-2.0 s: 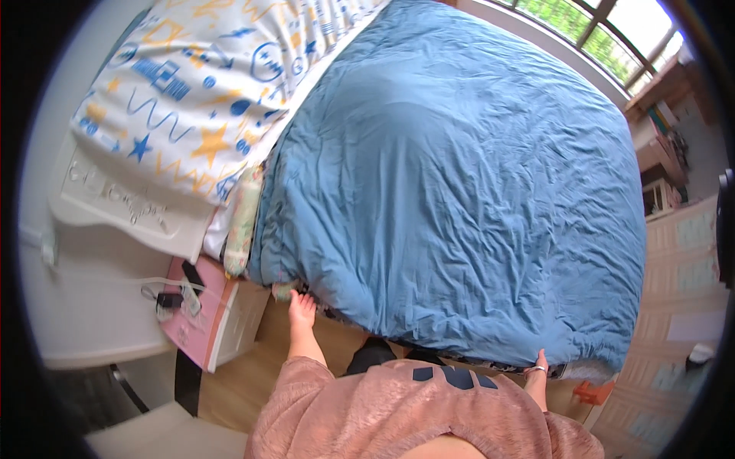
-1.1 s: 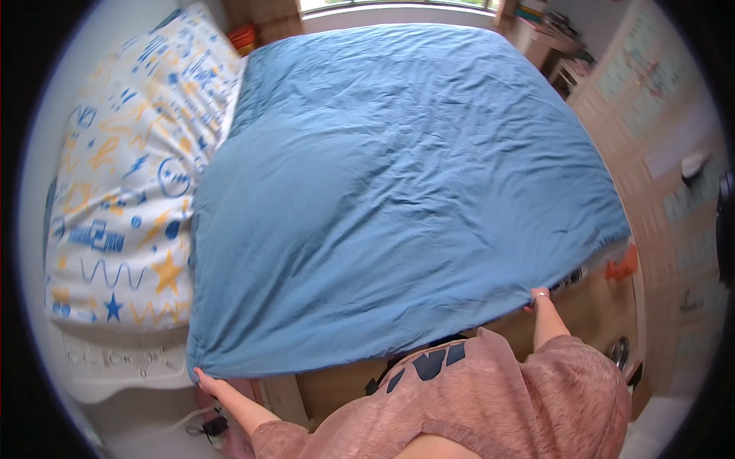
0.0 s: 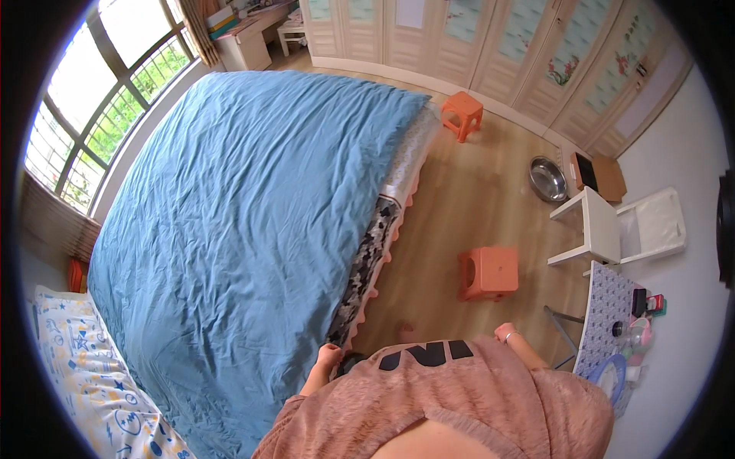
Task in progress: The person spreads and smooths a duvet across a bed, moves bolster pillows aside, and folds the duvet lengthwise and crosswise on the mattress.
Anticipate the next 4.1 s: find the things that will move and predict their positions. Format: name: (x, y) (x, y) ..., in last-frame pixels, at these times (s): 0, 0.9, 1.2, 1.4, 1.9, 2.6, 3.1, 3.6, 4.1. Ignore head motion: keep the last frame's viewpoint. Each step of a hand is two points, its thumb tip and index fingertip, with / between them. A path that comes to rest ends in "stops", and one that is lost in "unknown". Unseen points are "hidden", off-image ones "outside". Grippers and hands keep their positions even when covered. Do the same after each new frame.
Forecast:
blue duvet: (235, 229) (235, 229) (294, 147) (286, 142) (297, 127) (295, 119) (235, 235) stops
left hand: (339, 350)/(339, 350) (386, 175)/(383, 175) (388, 165)/(377, 160) (391, 166)/(378, 166) (410, 141)/(408, 147) (400, 133)/(395, 130) (423, 133)/(404, 132) (428, 127)/(410, 132) (417, 123)/(412, 127)
right hand: (492, 332)/(490, 335) (475, 170)/(476, 172) (449, 132)/(450, 136) (421, 119)/(425, 127) (423, 85)/(422, 87) (463, 114)/(464, 115) (486, 103)/(487, 105) (453, 75)/(453, 77) (417, 61)/(418, 62)

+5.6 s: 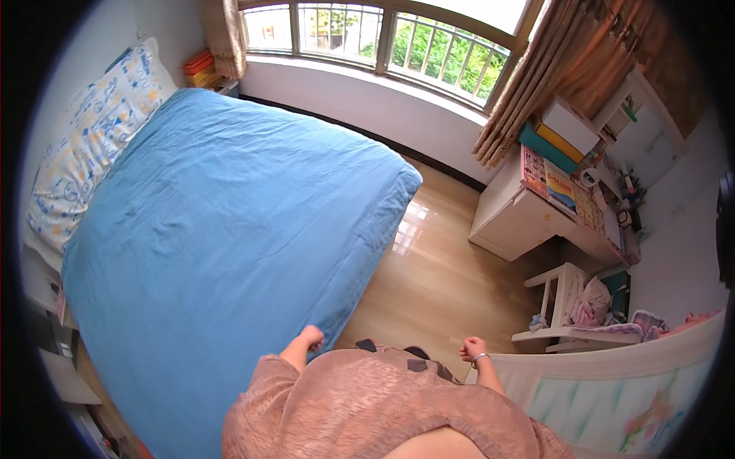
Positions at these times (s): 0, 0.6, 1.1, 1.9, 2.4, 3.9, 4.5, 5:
blue duvet: (218, 247) (218, 247) (218, 247) (218, 247) (218, 247) (218, 247) (165, 154) (160, 139)
left hand: (322, 338)/(322, 343) (397, 248)/(397, 251) (398, 196)/(400, 199) (383, 142)/(386, 145) (353, 166)/(354, 169) (246, 137)/(240, 143) (190, 122)/(183, 125) (182, 121)/(177, 126)
right hand: (463, 343)/(463, 343) (508, 257)/(507, 259) (465, 160)/(466, 163) (407, 100)/(407, 102) (354, 98)/(354, 101) (199, 119)/(194, 123) (180, 100)/(179, 100) (173, 99)/(172, 97)

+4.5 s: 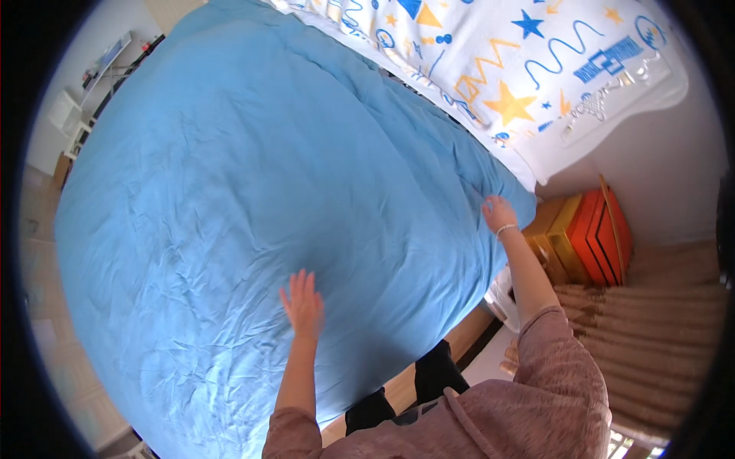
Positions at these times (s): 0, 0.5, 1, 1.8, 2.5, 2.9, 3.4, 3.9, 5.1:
blue duvet: (276, 207) (284, 205) (295, 213) (282, 255) (282, 255) (282, 255) (272, 269) (291, 293) (305, 263)
left hand: (314, 297)/(307, 278) (353, 253)/(342, 235) unknown
right hand: (485, 209)/(490, 202) (506, 175)/(515, 169) (523, 191)/(531, 180) (439, 116)/(441, 101) (414, 194)/(408, 175) (414, 251)/(404, 229) (359, 308)/(349, 284) (360, 309)/(353, 286) (494, 281)/(486, 281)

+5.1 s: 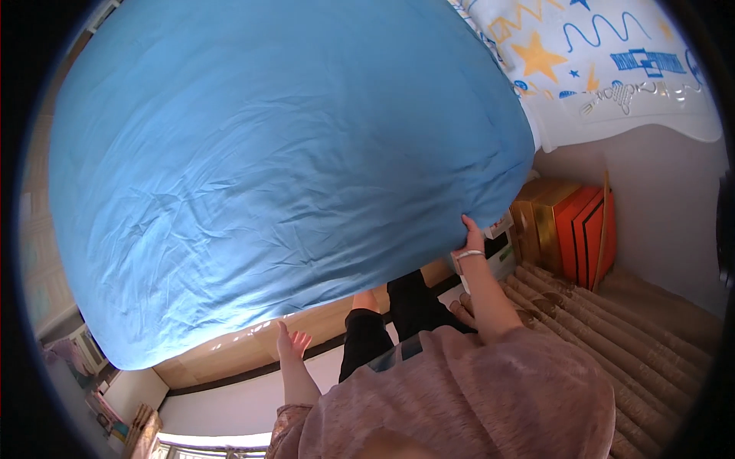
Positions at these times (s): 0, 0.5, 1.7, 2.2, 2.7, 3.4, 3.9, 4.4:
blue duvet: (287, 155) (258, 138) (245, 104) (243, 106) (229, 110) (237, 146) (229, 102) (240, 52)
left hand: (279, 323)/(289, 328) (242, 317)/(250, 305) (195, 317)/(199, 310) (193, 329)/(198, 321) (162, 424)/(155, 406) outside/(161, 455) (112, 378)/(114, 367) unknown
right hand: (466, 215)/(459, 215) (491, 187)/(484, 179) (543, 152)/(531, 146) (541, 160)/(531, 157) (586, 180)/(580, 175) (624, 243)/(618, 228) (567, 150)/(571, 150) outside

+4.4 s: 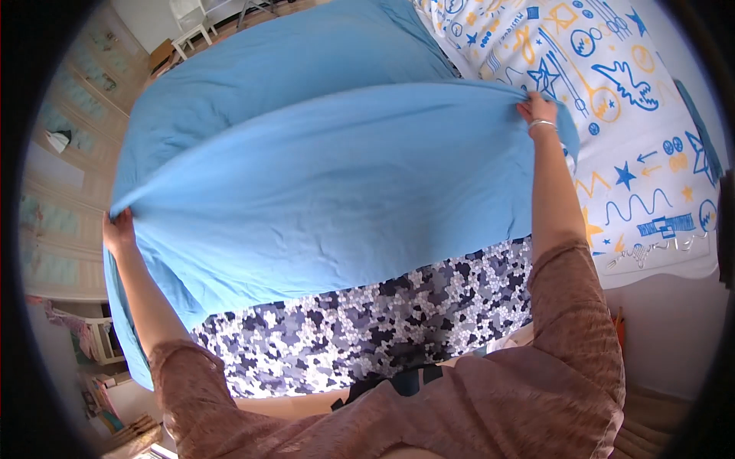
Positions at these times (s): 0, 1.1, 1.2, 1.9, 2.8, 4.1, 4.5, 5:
blue duvet: (333, 155) (343, 178) (342, 179) (318, 177) (316, 224) (228, 233) (228, 233) (214, 237)
left hand: (106, 213)/(111, 204) (232, 294)/(239, 293) (233, 297)/(239, 295) (252, 295)/(260, 291) (280, 396)/(286, 387) (256, 451)/(259, 451) (193, 412)/(197, 408) (170, 377)/(182, 374)
right hand: (529, 91)/(535, 95) (506, 201)/(514, 196) (511, 202)/(516, 197) (510, 210)/(508, 219) (568, 285)/(574, 283) (310, 369)/(310, 366) (231, 344)/(234, 338) (192, 306)/(210, 310)

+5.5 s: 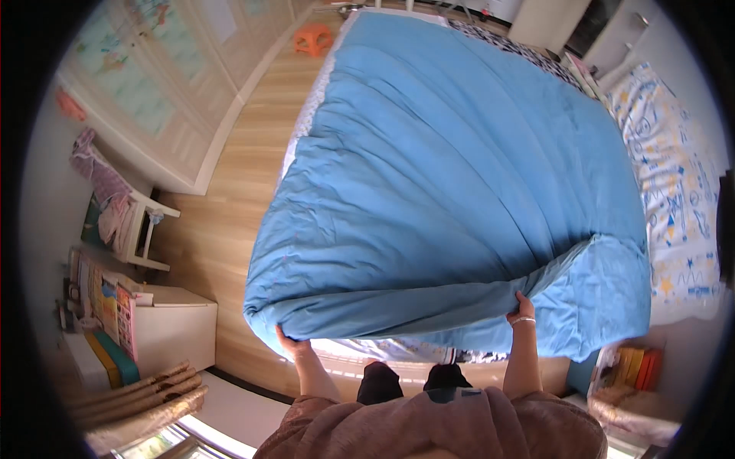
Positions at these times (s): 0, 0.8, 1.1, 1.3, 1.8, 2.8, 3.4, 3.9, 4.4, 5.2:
blue duvet: (442, 189) (461, 239) (466, 218) (466, 193) (459, 176) (468, 189) (407, 214) (405, 224) (469, 207) (469, 207)
left hand: (276, 324)/(285, 314) (259, 385)/(262, 381) (241, 338)/(245, 333) (242, 182)/(246, 176) (278, 193)/(267, 198) (214, 235)/(215, 233) (182, 304)/(183, 299) (213, 323)/(212, 320) (257, 278)/(259, 262) (400, 352)/(402, 341)
right hand: (518, 290)/(512, 289) (495, 398)/(491, 394) (516, 367)/(514, 367) (562, 259)/(560, 259) (486, 245)/(482, 245) (460, 297)/(457, 298) (390, 344)/(399, 347) (378, 362)/(379, 364) (363, 363)/(361, 360) (423, 458)/(421, 456)

